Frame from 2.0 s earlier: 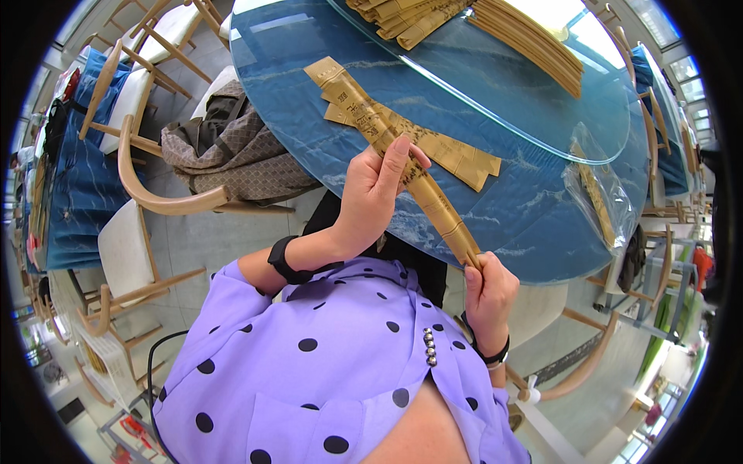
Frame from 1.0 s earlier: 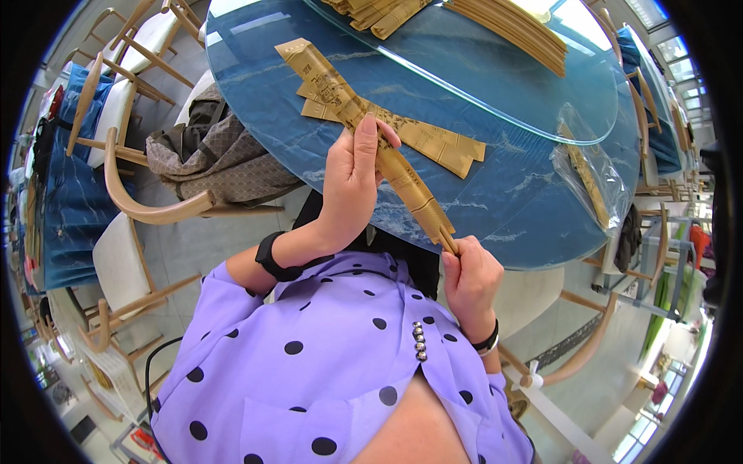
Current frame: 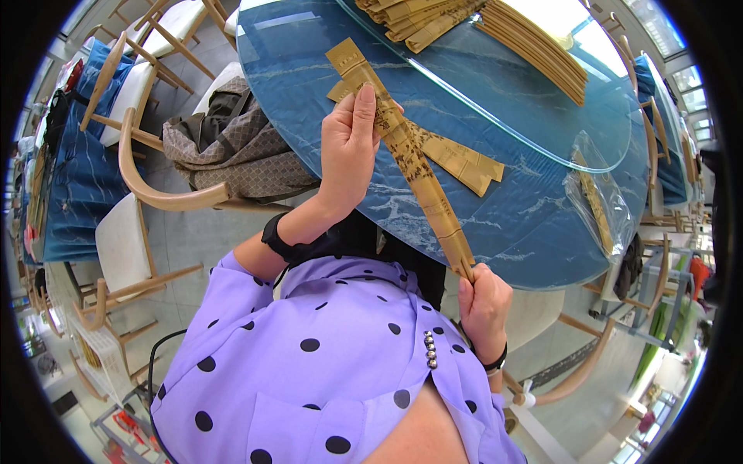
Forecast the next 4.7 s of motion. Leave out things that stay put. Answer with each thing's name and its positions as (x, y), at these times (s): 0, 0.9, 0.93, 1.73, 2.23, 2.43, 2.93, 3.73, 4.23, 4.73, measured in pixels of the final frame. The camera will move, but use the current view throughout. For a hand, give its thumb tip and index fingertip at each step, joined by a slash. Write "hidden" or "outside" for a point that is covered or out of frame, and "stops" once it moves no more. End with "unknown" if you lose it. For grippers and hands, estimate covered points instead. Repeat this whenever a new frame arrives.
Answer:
gold paper chopstick sleeve: (406, 151) (405, 162) (407, 161) (408, 162) (420, 164) (423, 167) (426, 164) outside outside outside
pair of wooden chopsticks: (467, 271) (437, 268) (437, 267) hidden hidden hidden hidden hidden hidden hidden
left hand: (364, 88)/(393, 107) (376, 99)/(397, 123) (377, 99)/(398, 123) (400, 105)/(411, 136) (416, 105)/(424, 139) (420, 106)/(429, 139) (425, 121)/(432, 149) outside outside (423, 194)/(437, 170)
right hand: (457, 276)/(467, 285) (426, 282)/(451, 273) (425, 281)/(450, 273) (425, 277)/(437, 268) (434, 273)/(430, 264) (436, 274)/(435, 265) (441, 274)/(445, 269) (476, 242)/(492, 244) (503, 207)/(515, 199) (528, 67)/(534, 61)

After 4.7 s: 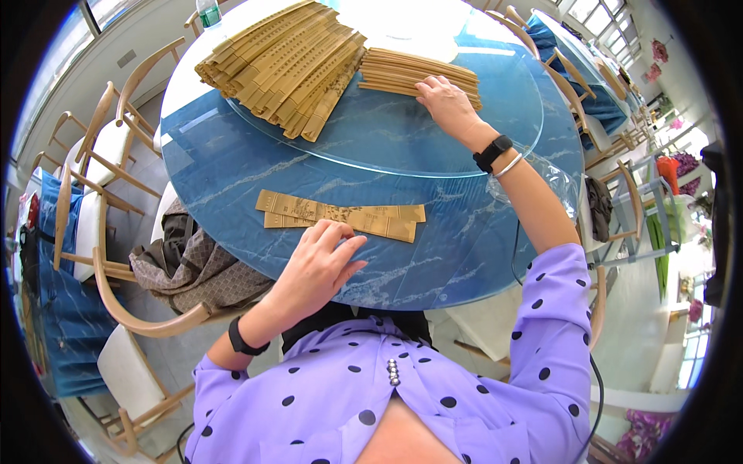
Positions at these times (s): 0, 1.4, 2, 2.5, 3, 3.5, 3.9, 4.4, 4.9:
gold paper chopstick sleeve: (340, 213) (338, 215) (343, 228) (348, 233) (354, 256) (353, 256) (353, 254) (344, 249) (343, 247)
pair of wooden chopsticks: hidden (402, 198) (424, 208) (429, 223) (441, 247) (439, 253) (441, 256) (485, 267) (484, 276)
left hand: (360, 262)/(362, 239) (374, 230)/(372, 212) (378, 239)/(373, 219) (406, 264)/(408, 223) (416, 292)/(406, 260) (412, 291)/(410, 262) (410, 286)/(411, 258) (409, 276)/(401, 247) (408, 277)/(400, 247)
right hand: (418, 100)/(422, 91) (411, 212)/(418, 201) (425, 231)/(427, 228) (420, 244)/(419, 245) (422, 274)/(415, 264) (417, 273)/(418, 273) (420, 273)/(423, 269) (475, 276)/(490, 258) (463, 285)/(480, 265)

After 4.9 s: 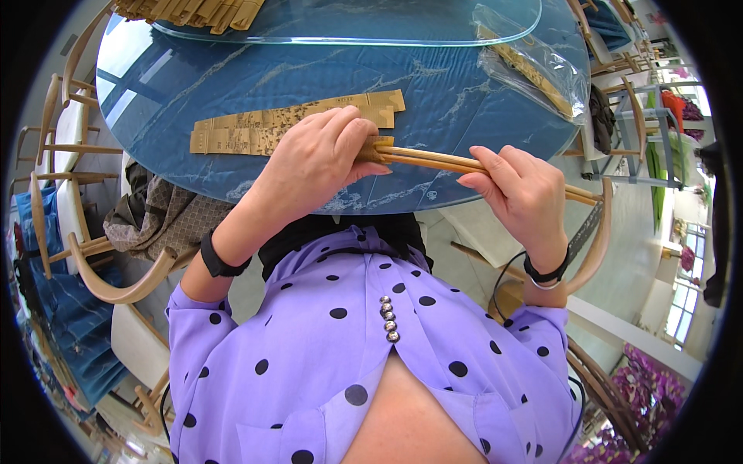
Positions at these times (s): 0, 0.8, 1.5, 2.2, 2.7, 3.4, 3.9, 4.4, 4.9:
gold paper chopstick sleeve: (279, 140) (282, 112) (273, 104) (270, 110) (275, 116) (261, 120) (243, 115) (255, 115) (264, 117)
pair of wooden chopsticks: (485, 169) (439, 172) (413, 173) (410, 178) (404, 179) (396, 170) (382, 163) (393, 170) (397, 174)
left hand: (384, 173)/(367, 133) (339, 146)/(347, 167) (333, 132)/(359, 148) (348, 145)/(369, 154) (324, 132)/(364, 132) (304, 124)/(345, 130) (283, 120)/(324, 121) stops
right hand: (458, 182)/(479, 156) (419, 182)/(438, 157) (400, 185)/(416, 159) (395, 187)/(409, 166) (388, 188)/(403, 166) (393, 186)/(406, 161) (403, 188)/(416, 169) (401, 191)/(414, 169) (396, 191)/(411, 169)

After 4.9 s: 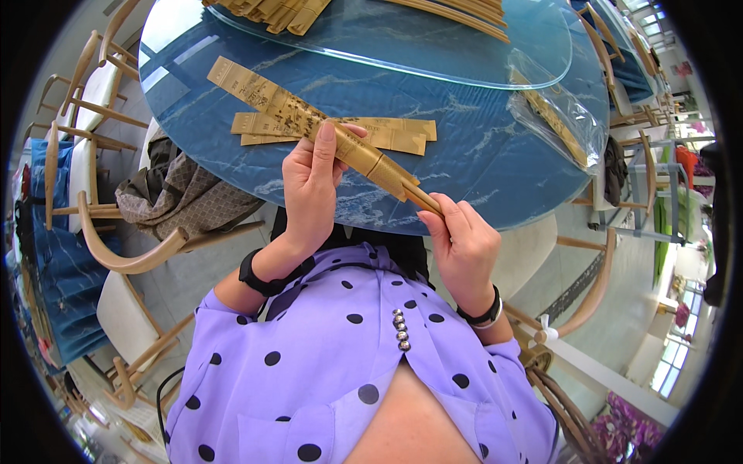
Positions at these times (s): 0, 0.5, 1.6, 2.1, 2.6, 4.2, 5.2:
gold paper chopstick sleeve: (311, 123) (318, 124) (305, 125) (303, 137) (329, 150) (327, 133) (326, 142)
pair of wooden chopsticks: (421, 198) (431, 204) (435, 205) (430, 188) (455, 196) (458, 214) (445, 216)
left hand: (328, 127)/(361, 139) (331, 125)/(363, 136) (301, 114)/(341, 122) (280, 121)/(319, 126) (302, 136)/(337, 138) (333, 135)/(370, 145) (309, 127)/(346, 132)
right hand: (418, 213)/(435, 195) (422, 215)/(437, 197) (436, 218)/(451, 215) (474, 218)/(469, 176) (512, 223)/(477, 162) (448, 217)/(455, 206) (440, 223)/(449, 211)

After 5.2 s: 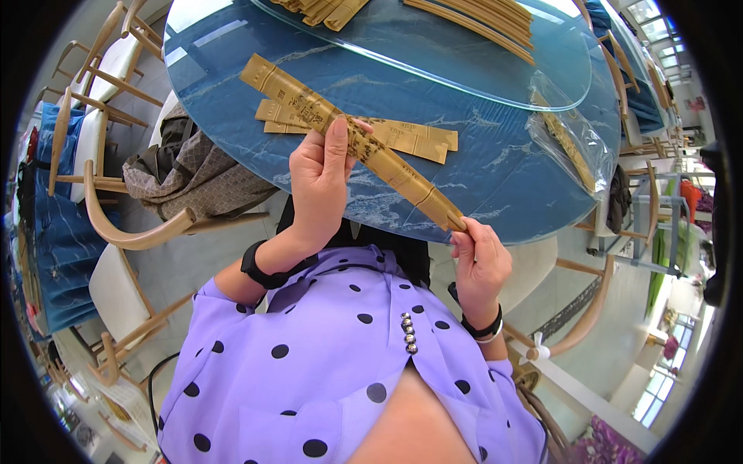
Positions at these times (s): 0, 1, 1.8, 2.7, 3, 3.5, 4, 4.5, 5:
gold paper chopstick sleeve: (354, 138) (357, 124) (352, 137) (371, 149) (369, 145) (375, 152) (376, 133) outside outside
pair of wooden chopsticks: (459, 224) (458, 228) (404, 238) hidden hidden hidden hidden hidden hidden
left hand: (340, 121)/(374, 131) (354, 123)/(372, 152) (336, 92)/(362, 121) (375, 115)/(384, 150) (373, 110)/(383, 145) (383, 125)/(390, 157) (385, 141)/(391, 175) outside outside
right hand: (453, 231)/(462, 219) (448, 231)/(455, 220) (396, 247)/(413, 232) (390, 258)/(401, 247) (388, 260)/(399, 247) (392, 258)/(398, 248) (391, 251)/(399, 238) (426, 222)/(444, 209) (473, 107)/(486, 105)

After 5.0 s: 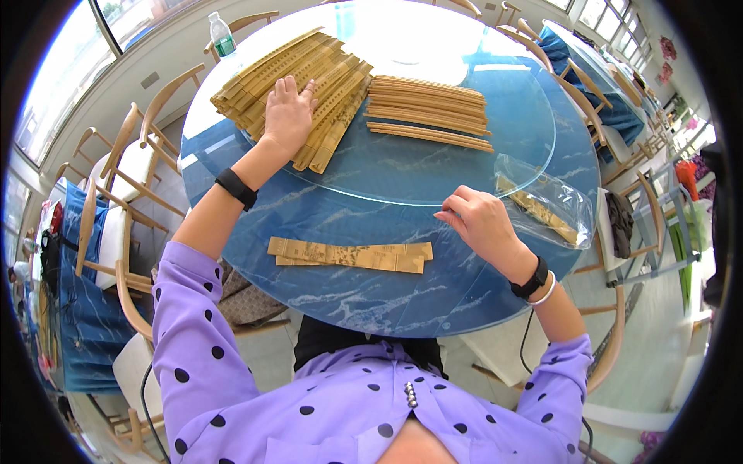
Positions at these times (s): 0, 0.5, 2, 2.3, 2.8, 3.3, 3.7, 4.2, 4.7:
gold paper chopstick sleeve: (349, 254) (349, 254) (351, 252) (352, 258) (371, 256) (376, 256) (346, 314) (342, 312) (346, 292)
pair of wooden chopsticks: hidden hidden (457, 259) (437, 254) (429, 257) (438, 255) (412, 294) (422, 291) (428, 286)
small stack of gold paper sleeves: (348, 262) (348, 262) (348, 262) (353, 264) (307, 251) (313, 251) (362, 268) stops
left hand: (313, 103)/(311, 81) (333, 147)/(325, 117) (384, 264)/(383, 246) (386, 270)/(385, 251) (390, 267)/(387, 259) (395, 267)/(395, 251) (391, 321)/(383, 314) (404, 343)/(407, 307) (401, 337)/(413, 305)
right hand: (441, 216)/(451, 211) (435, 146)/(441, 135) (461, 284)/(457, 286) (428, 280)/(430, 264) (427, 278)/(429, 276) (427, 275)/(428, 267) (407, 321)/(402, 320) (416, 324)/(405, 323) (412, 321)/(410, 320)

